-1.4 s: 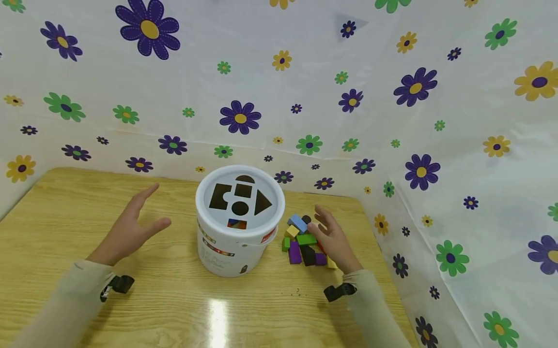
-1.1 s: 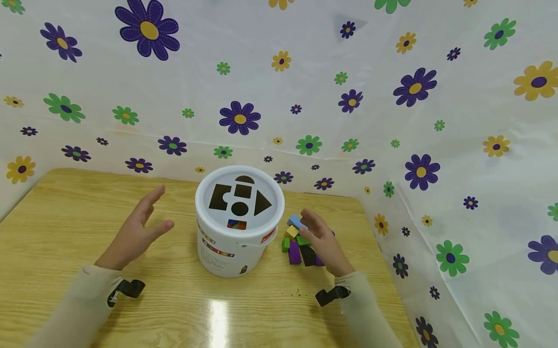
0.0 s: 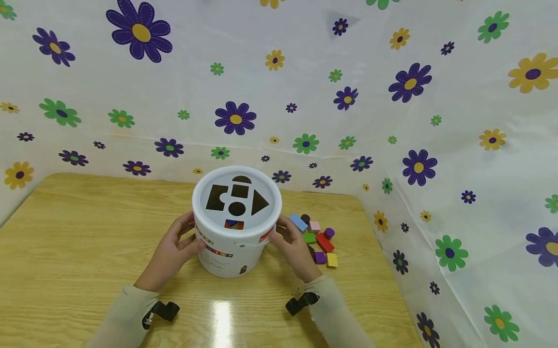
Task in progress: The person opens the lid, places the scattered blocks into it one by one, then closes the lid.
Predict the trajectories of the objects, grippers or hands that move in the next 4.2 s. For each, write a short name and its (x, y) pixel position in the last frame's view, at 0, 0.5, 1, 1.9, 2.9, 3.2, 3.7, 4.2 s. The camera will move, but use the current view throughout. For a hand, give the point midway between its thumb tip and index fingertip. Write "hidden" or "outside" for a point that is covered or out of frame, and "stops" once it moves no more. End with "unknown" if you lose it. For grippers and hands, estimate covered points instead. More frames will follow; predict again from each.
white plastic bucket: (235, 229) (217, 231) (182, 228) (170, 224) stops
white shape-sorter lid: (237, 201) (217, 202) (181, 198) (167, 195) stops
left hand: (205, 223) (188, 226) (153, 223) (150, 215) stops
right hand: (272, 222) (257, 221) (225, 217) (220, 206) (203, 217) (202, 216) (194, 220) (194, 221)

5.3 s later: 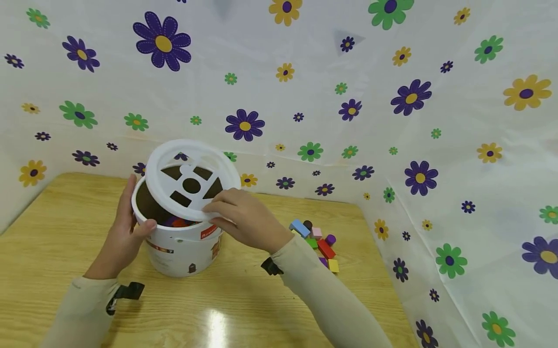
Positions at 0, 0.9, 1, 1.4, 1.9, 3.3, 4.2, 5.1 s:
white shape-sorter lid: (193, 180) (262, 180) (266, 182) (290, 191) (336, 202) (343, 220) stops
left hand: (152, 196) (154, 195) (154, 195) (154, 195) (154, 195) (153, 196) (156, 201) (160, 206)
right hand: (211, 216) (261, 213) (265, 214) (287, 219) (327, 221) (336, 235) (337, 239) (332, 238)

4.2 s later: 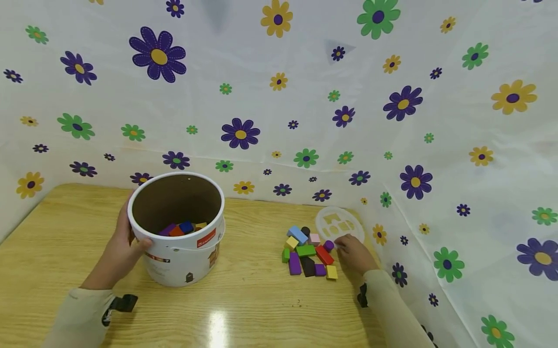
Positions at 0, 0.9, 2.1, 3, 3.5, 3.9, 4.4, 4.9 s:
purple cylinder block: (329, 246) (328, 245) (324, 237) (269, 210) (229, 197) (195, 204) (179, 210) (178, 210)
right hand: (335, 244) (330, 243) (324, 236) (275, 211) (238, 200) (205, 206) (188, 212) (188, 212)

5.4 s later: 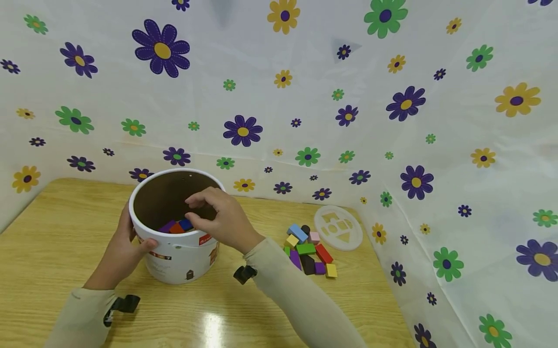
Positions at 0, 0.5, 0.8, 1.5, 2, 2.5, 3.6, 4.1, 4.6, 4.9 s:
yellow cube block: (331, 271) (331, 271) (331, 271) (331, 271) (333, 273) (333, 272) (332, 263) (321, 245) (301, 227) (288, 221)
right hand: (192, 210) (243, 207) (295, 213) (329, 261) (330, 269) (330, 271) (331, 260) (321, 243) (304, 226) (292, 218)

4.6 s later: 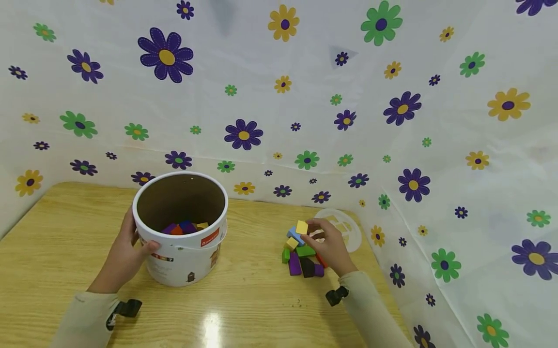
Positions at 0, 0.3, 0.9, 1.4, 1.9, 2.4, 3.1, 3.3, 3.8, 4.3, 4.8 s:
yellow cube block: (302, 227) (290, 220) (251, 201) (212, 193) (188, 190) (187, 195) hidden hidden hidden hidden hidden
right hand: (303, 228) (292, 220) (255, 202) (218, 195) (193, 192) (191, 197) (192, 197) (192, 197) (203, 196) (289, 204) (321, 245)

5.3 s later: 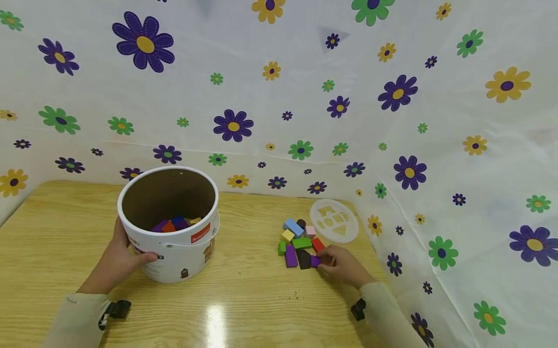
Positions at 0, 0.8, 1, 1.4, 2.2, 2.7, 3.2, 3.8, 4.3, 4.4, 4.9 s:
purple cube block: (316, 261) (318, 261) (320, 253) (312, 240) (262, 209) (220, 194) (182, 183) (172, 189) hidden hidden hidden
right hand: (317, 260) (321, 259) (324, 251) (314, 238) (270, 207) (233, 193) (198, 184) (187, 191) (187, 190) (188, 191) (238, 199)

